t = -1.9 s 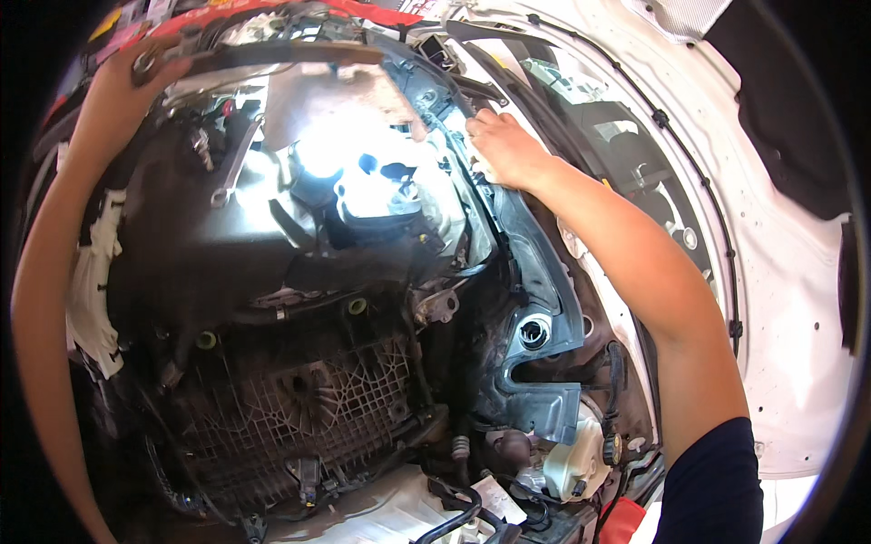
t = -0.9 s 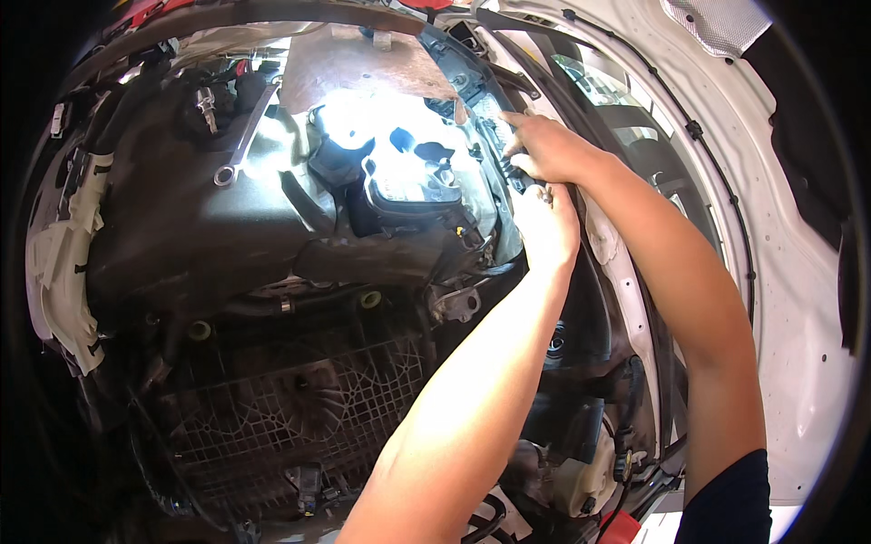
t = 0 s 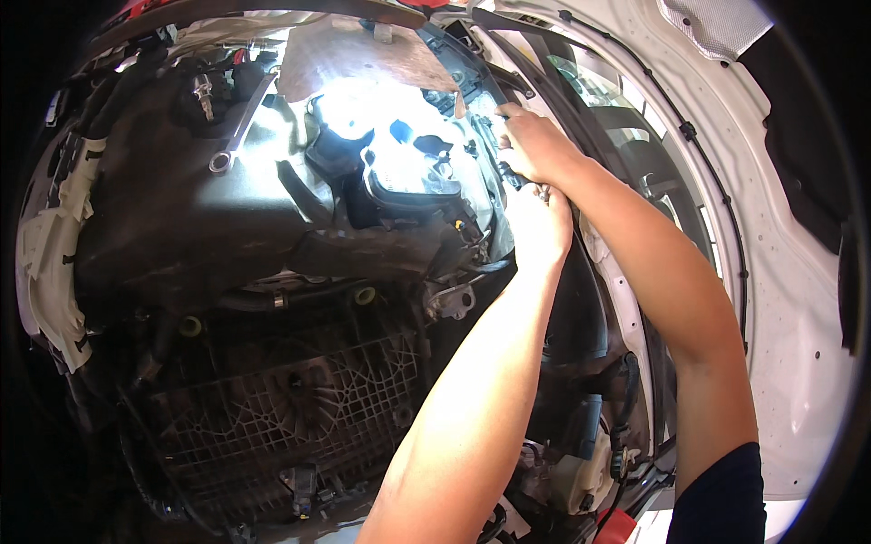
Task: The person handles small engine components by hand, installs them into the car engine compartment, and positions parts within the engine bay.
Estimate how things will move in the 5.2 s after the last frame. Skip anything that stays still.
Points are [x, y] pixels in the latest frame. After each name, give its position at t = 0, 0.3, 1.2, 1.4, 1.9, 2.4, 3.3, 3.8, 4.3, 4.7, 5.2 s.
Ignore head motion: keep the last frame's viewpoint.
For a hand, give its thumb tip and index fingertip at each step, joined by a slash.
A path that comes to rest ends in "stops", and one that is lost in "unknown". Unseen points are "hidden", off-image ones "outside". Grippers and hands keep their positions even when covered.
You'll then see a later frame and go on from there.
small metal bolts with washers: [543, 194] [547, 195] [544, 193] [546, 194] [548, 195] [540, 196] [477, 156] [454, 136] [463, 136] [466, 135] [469, 142]
left hand: [549, 184]/[545, 192] [553, 186]/[551, 191] [552, 184]/[546, 191] [553, 182]/[546, 190] [555, 183]/[549, 194] [550, 181]/[542, 190] [491, 160]/[456, 145] [448, 142]/[457, 131] [456, 142]/[466, 133] [462, 141]/[470, 130] [466, 147]/[472, 135]
right hand: [510, 156]/[502, 130] [511, 153]/[511, 143] [510, 150]/[505, 140] [511, 149]/[512, 139] [511, 151]/[511, 137] [509, 153]/[509, 139] [571, 208]/[581, 187] [566, 207]/[579, 183] [566, 208]/[580, 185] stops

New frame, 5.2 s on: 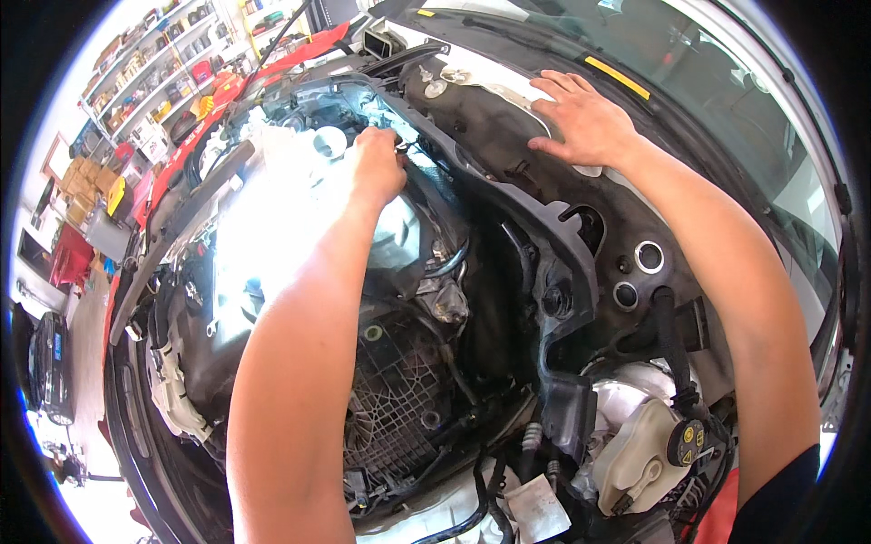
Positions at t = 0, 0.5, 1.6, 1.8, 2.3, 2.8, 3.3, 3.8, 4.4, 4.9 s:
work lamp with rusty housing and long metal bar: [265, 170] [265, 170] [265, 170] [265, 170] [265, 170] [265, 170] [265, 170] [265, 170] [276, 177] [404, 144]
small metal bolts with washers: [401, 150] [402, 147] [399, 149] [402, 145] hidden hidden hidden [460, 220] [136, 250] [178, 161]
left hand: [401, 156]/[400, 142] [393, 156]/[392, 145] [391, 162]/[388, 147] [398, 156]/[392, 140] [387, 160]/[385, 144] [387, 157]/[390, 152] [392, 161]/[393, 149] [427, 247]/[423, 217] [143, 229]/[140, 247] [196, 132]/[195, 154]
right hand: [537, 139]/[543, 105] [535, 137]/[541, 102] [532, 138]/[539, 103] [537, 135]/[545, 101] [529, 134]/[535, 98] [538, 133]/[544, 99] [535, 129]/[542, 97] [542, 140]/[547, 109] [536, 140]/[541, 110] [557, 129]/[542, 96]

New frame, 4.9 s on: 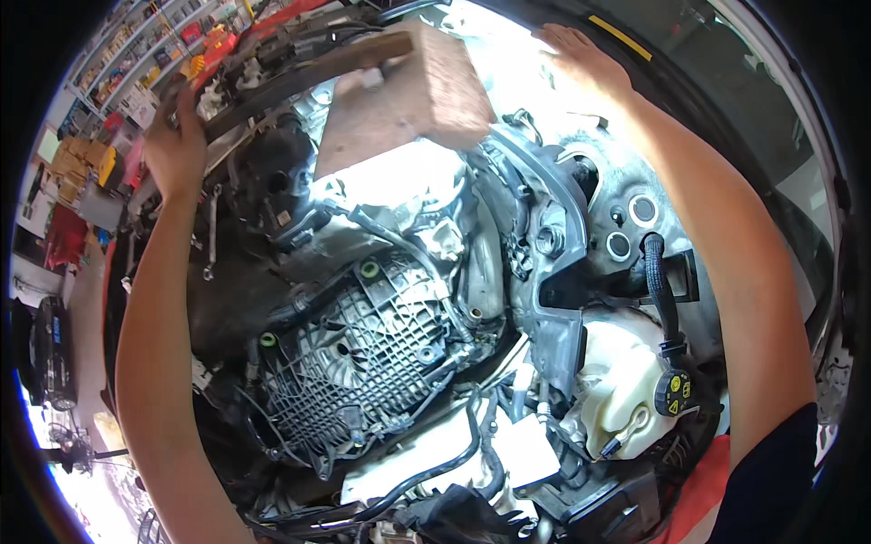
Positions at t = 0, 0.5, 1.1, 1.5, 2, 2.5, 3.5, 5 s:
work lamp with rusty housing and long metal bar: [399, 90] [423, 118] stops
small metal bolts with washers: [171, 117] [212, 257] hidden hidden hidden hidden hidden hidden
left hand: [190, 87]/[188, 109] [243, 230]/[245, 226] [506, 287]/[494, 273] [504, 280]/[503, 282] [500, 286]/[496, 286] [505, 302]/[497, 283] [506, 274]/[498, 274] [495, 280]/[493, 275]
right hand: [554, 81]/[540, 48] [568, 89]/[554, 63] [555, 80]/[544, 54] [541, 81]/[543, 53] [549, 82]/[541, 60] [571, 51]/[576, 44] [487, 305]/[510, 290] [506, 273]/[490, 279]

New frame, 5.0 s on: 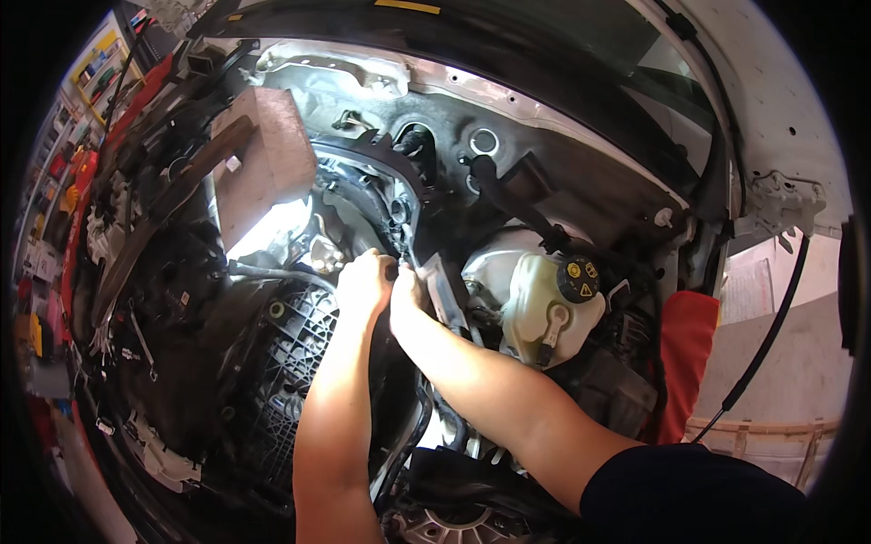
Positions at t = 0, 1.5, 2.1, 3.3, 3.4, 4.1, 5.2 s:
left hand: [394, 264]/[391, 261] [388, 265]/[380, 263] [395, 252]/[385, 253] [411, 271]/[400, 278] [412, 272]/[402, 279] [400, 256]/[417, 255] [415, 277]/[404, 270]
right hand: [401, 254]/[392, 266] [524, 85]/[504, 57] [509, 67]/[508, 43] [517, 68]/[516, 40] [515, 68]/[514, 41] [525, 60]/[518, 39] [503, 68]/[496, 47]

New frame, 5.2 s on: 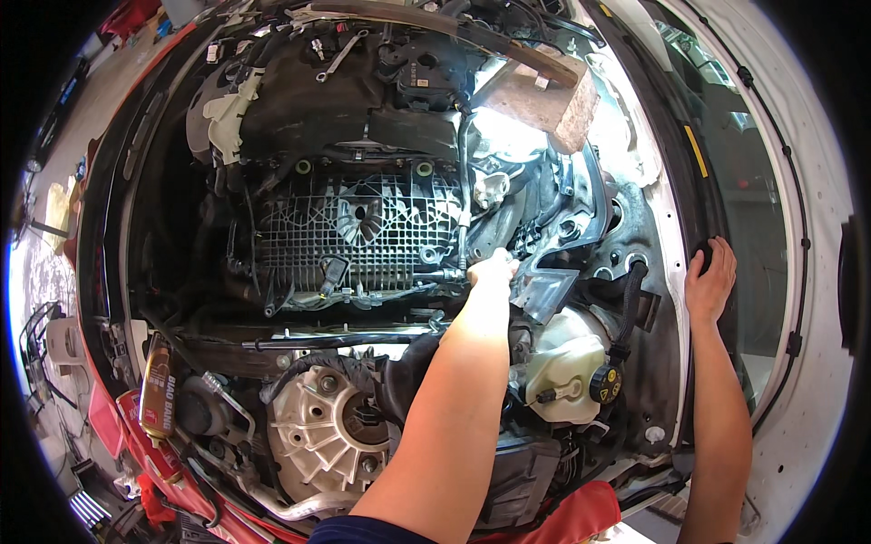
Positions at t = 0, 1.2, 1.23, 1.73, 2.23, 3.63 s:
left hand: [503, 274]/[503, 262] [523, 250]/[526, 253] [523, 251]/[525, 253] [519, 251]/[526, 259] [522, 253]/[530, 261] [497, 240]/[506, 255]

